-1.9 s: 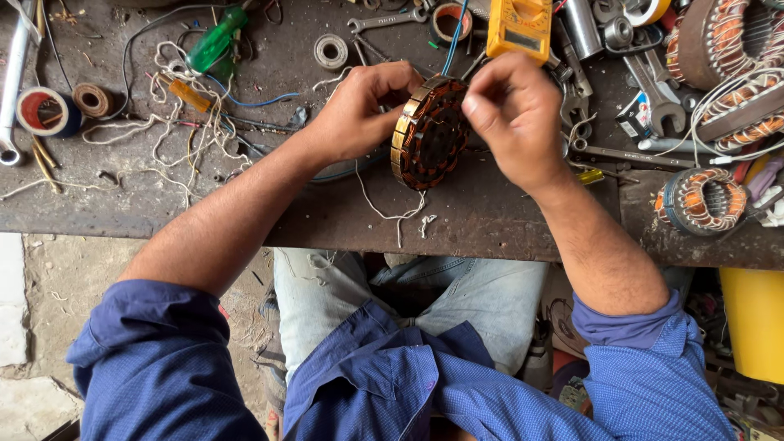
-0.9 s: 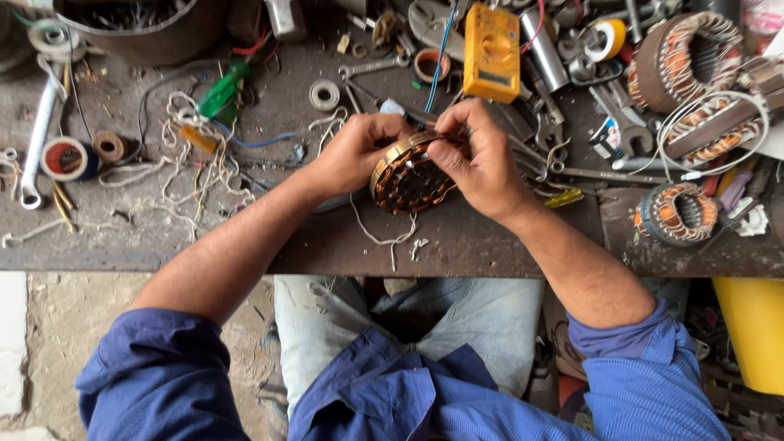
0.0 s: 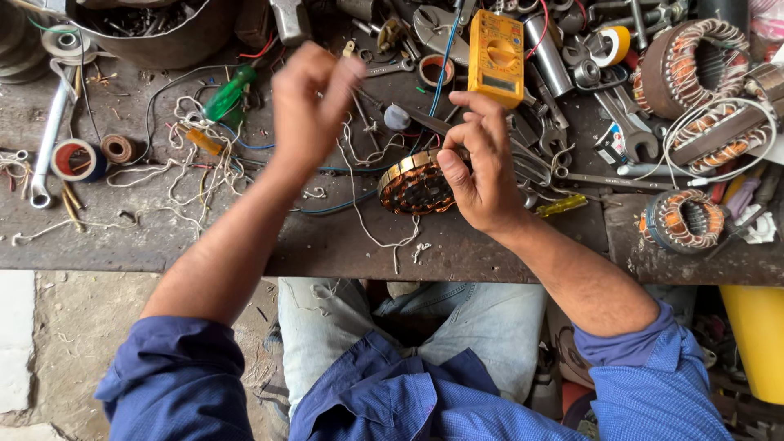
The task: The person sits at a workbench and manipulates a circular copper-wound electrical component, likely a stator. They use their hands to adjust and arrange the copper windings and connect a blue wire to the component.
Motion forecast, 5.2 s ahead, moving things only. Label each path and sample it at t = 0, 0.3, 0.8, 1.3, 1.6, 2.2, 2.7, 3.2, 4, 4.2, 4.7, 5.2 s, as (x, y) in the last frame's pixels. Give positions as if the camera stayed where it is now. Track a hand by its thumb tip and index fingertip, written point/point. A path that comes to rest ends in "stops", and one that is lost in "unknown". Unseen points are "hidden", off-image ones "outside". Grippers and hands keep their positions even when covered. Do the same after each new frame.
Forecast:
round copper-wound fan stator: (419, 183) (417, 184) (420, 177) (418, 178) (423, 178) (431, 197) (431, 203) (429, 199) (429, 186) (429, 186) (429, 186) (428, 193)
left hand: (360, 69)/(337, 91) (297, 13)/(274, 54) (398, 111)/(393, 109) (422, 128)/(405, 155) (406, 144)/(410, 158) (413, 178)/(427, 178) (411, 192)/(429, 189) (421, 166)/(428, 169) (420, 155)/(426, 156) stops
right hand: (440, 153)/(446, 147) (434, 159)/(445, 152) (428, 156)/(440, 144) (432, 154)/(441, 138) (443, 144)/(454, 141) (448, 150)/(453, 156) (455, 177)/(457, 165) (446, 182)/(447, 160) (436, 160)/(435, 137) (447, 146)/(446, 135) (437, 173)/(444, 158) (435, 173)/(442, 161)

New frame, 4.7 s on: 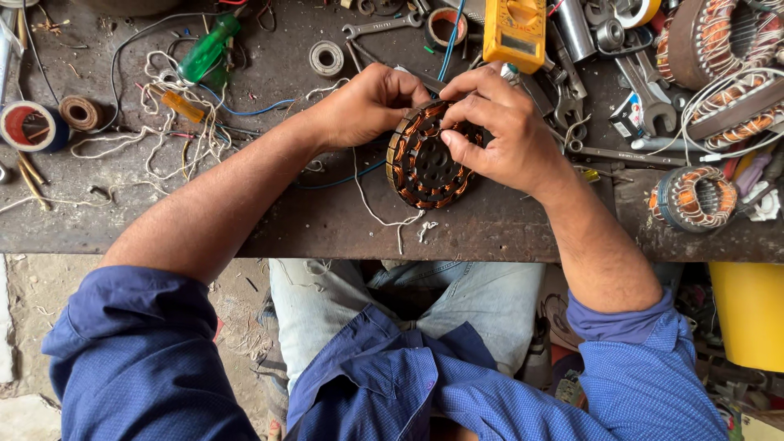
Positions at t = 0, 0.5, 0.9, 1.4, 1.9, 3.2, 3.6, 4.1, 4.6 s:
left hand: (421, 121)/(427, 121) (419, 127)/(425, 128) (413, 126)/(423, 124) (407, 132)/(417, 124) (392, 123)/(420, 123) (428, 108)/(407, 114) (421, 112)/(406, 114) (425, 113)/(401, 117) (430, 114)/(409, 116)
right hand: (442, 141)/(449, 125) (439, 141)/(448, 127) (442, 135)/(450, 125) (441, 139)/(448, 128) (442, 128)/(450, 126) (444, 127)/(449, 118) (455, 131)/(456, 133) (470, 95)/(479, 115) (567, 29)/(525, 53)

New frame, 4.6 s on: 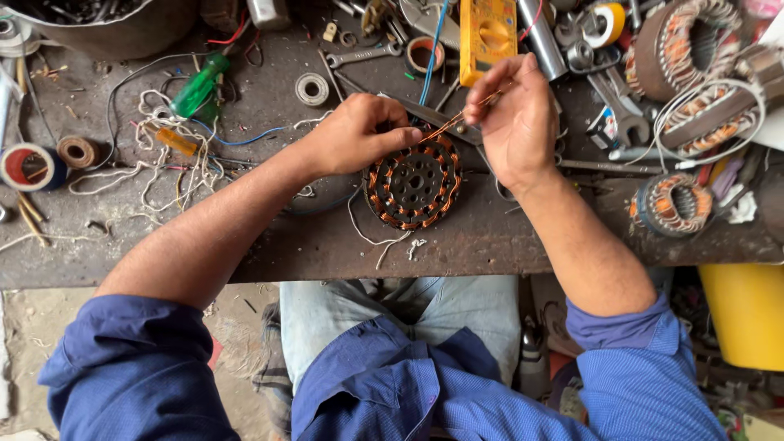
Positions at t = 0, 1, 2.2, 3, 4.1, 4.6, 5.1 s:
left hand: (415, 137)/(395, 139) (403, 148)/(367, 154) (406, 161)/(383, 149) (410, 147)/(389, 144) (398, 115)/(372, 134) (402, 112)/(383, 137) (397, 120)/(398, 143)
right hand: (535, 57)/(500, 78) (482, 191)/(485, 190) (636, 308)/(609, 317) (413, 161)/(402, 105) (439, 152)/(431, 143) (426, 154)/(420, 147) (426, 161)/(429, 152)

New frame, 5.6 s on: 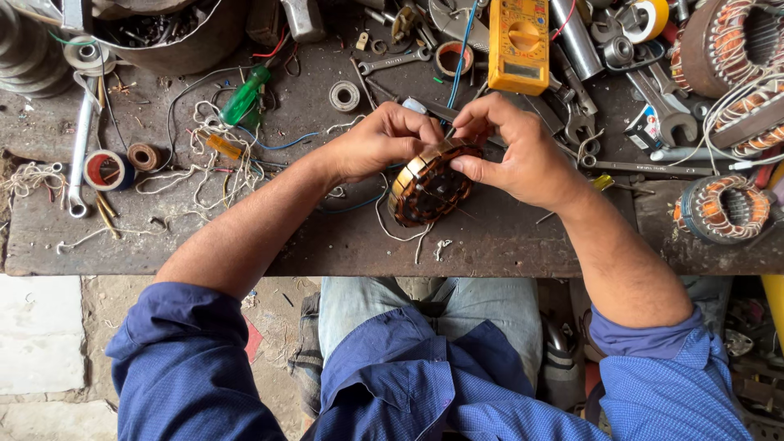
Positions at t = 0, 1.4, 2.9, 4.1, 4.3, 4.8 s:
round copper-wound fan stator: (434, 181) (439, 185) (448, 174) (442, 170) stops
left hand: (423, 152)/(429, 159) (407, 85)/(387, 93) (426, 146)/(435, 148) (433, 129)/(433, 141) (430, 131)/(426, 138) (430, 138)/(418, 131)
right hand: (453, 167)/(458, 127) (467, 153)/(466, 155) (465, 117)/(476, 133) (442, 157)/(453, 144) (441, 161)/(459, 153) (446, 162)/(452, 146)

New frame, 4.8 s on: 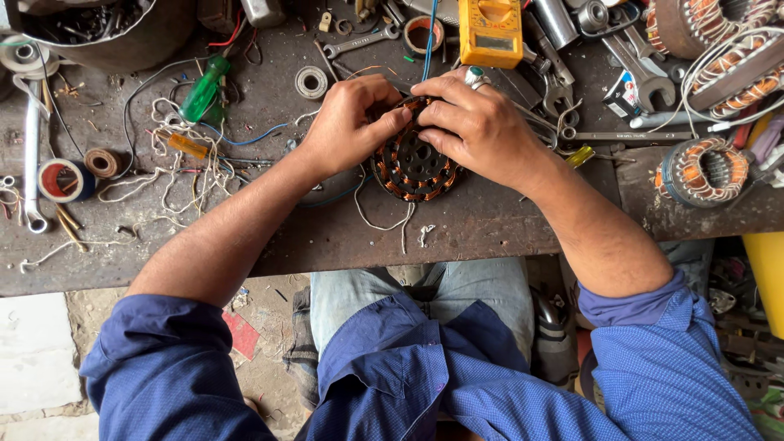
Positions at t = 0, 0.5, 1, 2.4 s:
round copper-wound fan stator: (416, 152) (416, 151) (417, 152) (433, 146)
left hand: (407, 116)/(394, 110) (406, 119)/(391, 112) (406, 118)/(393, 111) (424, 122)/(425, 96)
right hand: (425, 141)/(429, 123) (430, 132)/(433, 121) (425, 132)/(432, 120) (435, 121)/(439, 105)

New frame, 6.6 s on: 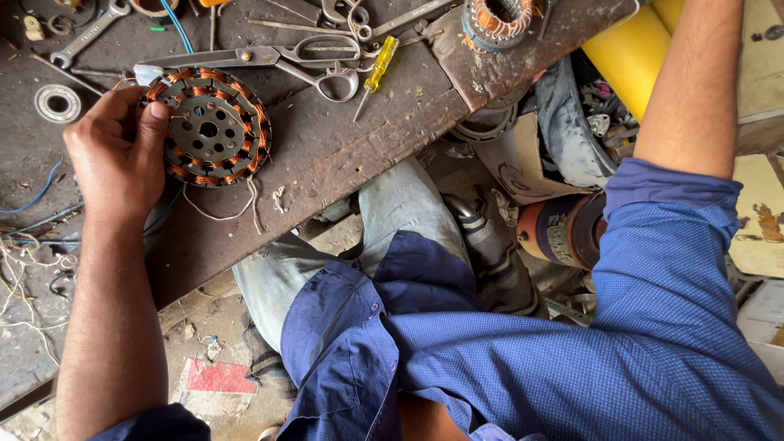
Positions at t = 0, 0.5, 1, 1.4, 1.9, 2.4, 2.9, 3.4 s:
round copper-wound fan stator: (208, 127) (205, 133) (222, 153) (216, 159) (218, 157) (216, 154) (226, 151) (222, 156)
left hand: (161, 107)/(152, 100) (163, 111)/(157, 103) (175, 132)/(173, 120) (167, 129)/(168, 123) (173, 131)/(173, 125) (175, 132)/(175, 125) (179, 124)/(182, 124) (176, 132)/(179, 126)

